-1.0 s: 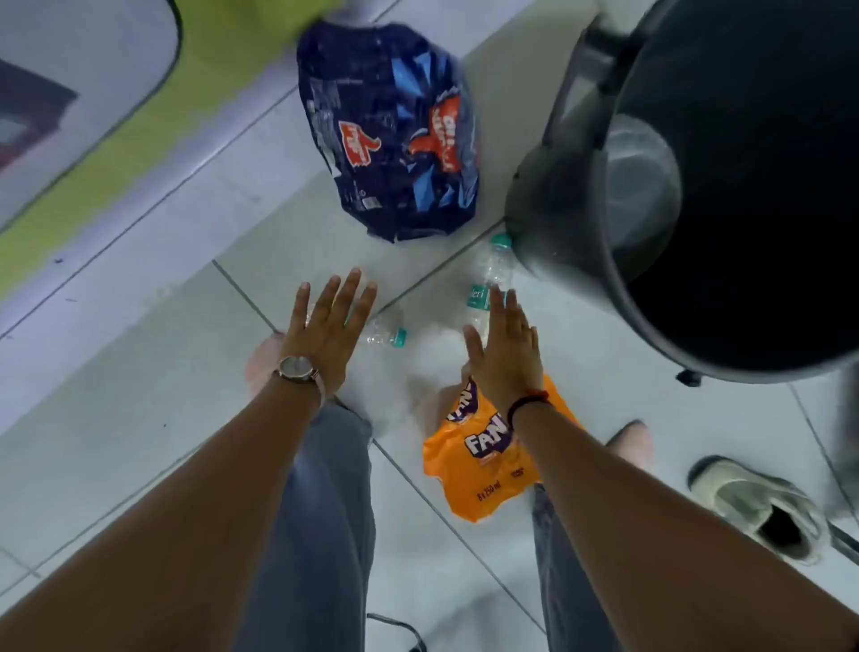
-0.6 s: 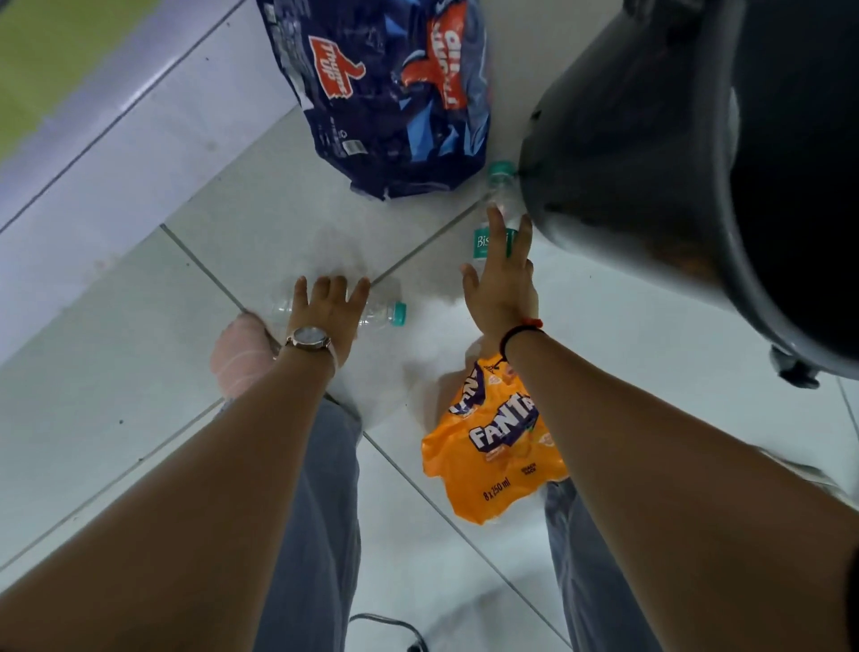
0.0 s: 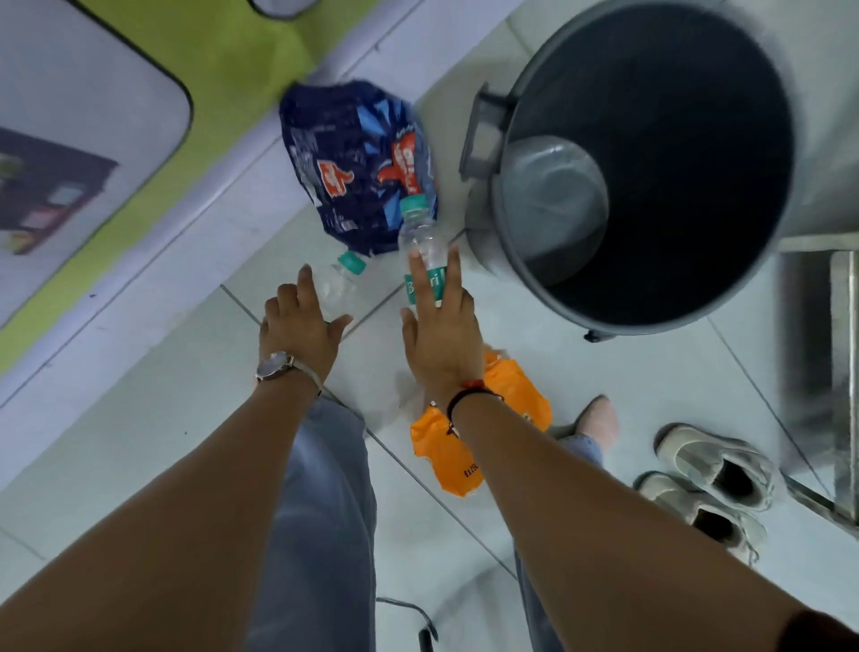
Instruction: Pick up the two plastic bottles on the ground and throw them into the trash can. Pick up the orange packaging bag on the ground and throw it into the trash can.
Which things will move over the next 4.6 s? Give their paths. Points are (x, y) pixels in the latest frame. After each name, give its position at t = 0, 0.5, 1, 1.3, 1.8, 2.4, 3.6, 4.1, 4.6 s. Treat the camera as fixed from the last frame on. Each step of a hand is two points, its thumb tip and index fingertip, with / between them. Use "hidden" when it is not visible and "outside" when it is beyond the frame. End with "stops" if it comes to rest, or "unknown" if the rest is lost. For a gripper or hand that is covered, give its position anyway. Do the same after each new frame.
clear plastic bottle with teal cap: (330, 293) (461, 79) (535, 136) (526, 214) stops
clear plastic bottle with teal cap: (424, 266) (638, 128) (638, 196) (578, 219) stops
orange Fanta packaging bag: (472, 425) (472, 425) (472, 425) (472, 425) (472, 425) (478, 404) (412, 316) (377, 152) (361, 179)
dark blue Thums Up packaging bag: (357, 164) (357, 164) (357, 164) (357, 164) (357, 164) (357, 164) (357, 164) (357, 164) (351, 123)
left hand: (344, 313)/(300, 264) (555, 45)/outside (624, 123)/(573, 38) (590, 122)/(547, 42) (429, 360)/(399, 312) (413, 403)/(411, 390) (338, 353)/(365, 315) (309, 203)/(352, 146) (323, 190)/(339, 171)
right hand: (405, 308)/(417, 248) (621, 154)/(705, 63) (639, 212)/(703, 155) (651, 221)/(704, 176) (509, 439)/(505, 392) (500, 437)/(475, 393) (418, 393)/(411, 369) (359, 218)/(382, 176) (366, 231)/(369, 212)

